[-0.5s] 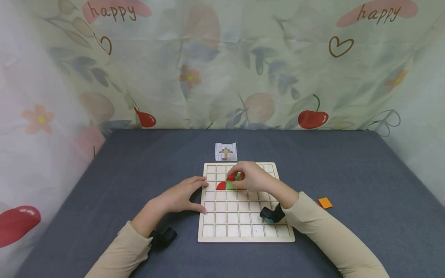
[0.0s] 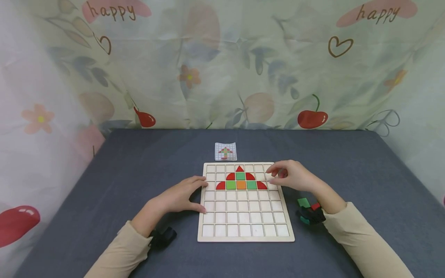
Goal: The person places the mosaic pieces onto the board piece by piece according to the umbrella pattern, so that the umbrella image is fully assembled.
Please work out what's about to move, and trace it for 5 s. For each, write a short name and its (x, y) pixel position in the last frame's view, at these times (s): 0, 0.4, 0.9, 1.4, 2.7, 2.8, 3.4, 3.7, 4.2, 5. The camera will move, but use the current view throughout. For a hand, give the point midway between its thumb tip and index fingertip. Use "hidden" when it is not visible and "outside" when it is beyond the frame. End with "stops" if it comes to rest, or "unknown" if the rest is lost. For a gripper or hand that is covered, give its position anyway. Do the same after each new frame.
green square tile: (303, 202) (303, 202) (303, 202) (300, 198) (275, 186) (273, 186) (262, 188) (258, 189) (251, 191) (243, 194)
right hand: (267, 177) (294, 193) (301, 202) (297, 197) (273, 187) (271, 187) (261, 189) (257, 190) (250, 192) (241, 194)

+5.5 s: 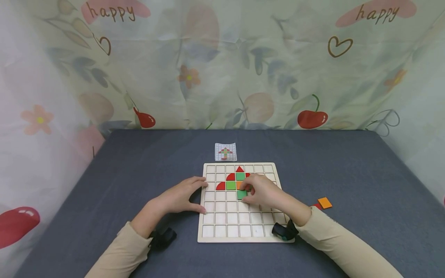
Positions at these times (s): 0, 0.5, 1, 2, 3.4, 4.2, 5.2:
orange square tile: (325, 203) (325, 203) (325, 203) (324, 202) (296, 187) (276, 187) (263, 191)
right hand: (240, 194) (248, 189) (280, 188) (320, 201) (291, 189) (272, 188) (260, 192)

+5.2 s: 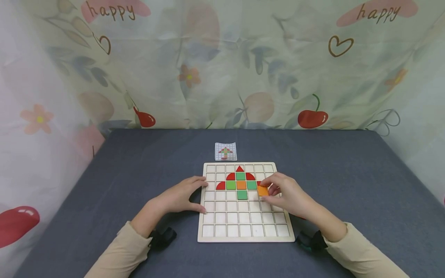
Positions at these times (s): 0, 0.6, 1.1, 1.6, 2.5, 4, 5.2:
orange square tile: (263, 191) (252, 199) (245, 204) stops
red quarter-circle tile: (316, 209) (316, 209) (316, 209) (316, 209) (316, 209) (313, 205) (283, 190)
right hand: (260, 192) (251, 200) (243, 204) (242, 203) (270, 196) (306, 206) (279, 191)

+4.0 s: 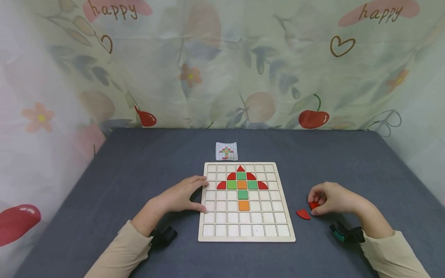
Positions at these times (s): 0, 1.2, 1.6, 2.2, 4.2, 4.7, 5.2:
red quarter-circle tile: (314, 205) (284, 190) (275, 192) (260, 204) (244, 217) stops
right hand: (307, 206) (279, 191) (272, 193) (257, 205) (242, 215) (242, 214) (257, 203)

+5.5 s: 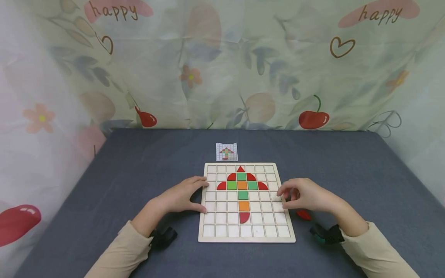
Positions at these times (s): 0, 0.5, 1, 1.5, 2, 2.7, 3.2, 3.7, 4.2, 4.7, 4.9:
red quarter-circle tile: (304, 215) (302, 213) (299, 208) (290, 201) (277, 201) (264, 200) (253, 203) (243, 207) (235, 210) (232, 216) (232, 216)
right hand: (279, 201) (297, 212) (296, 209) (286, 202) (273, 203) (259, 201) (250, 202) (239, 207) (232, 211) (229, 215) (229, 216)

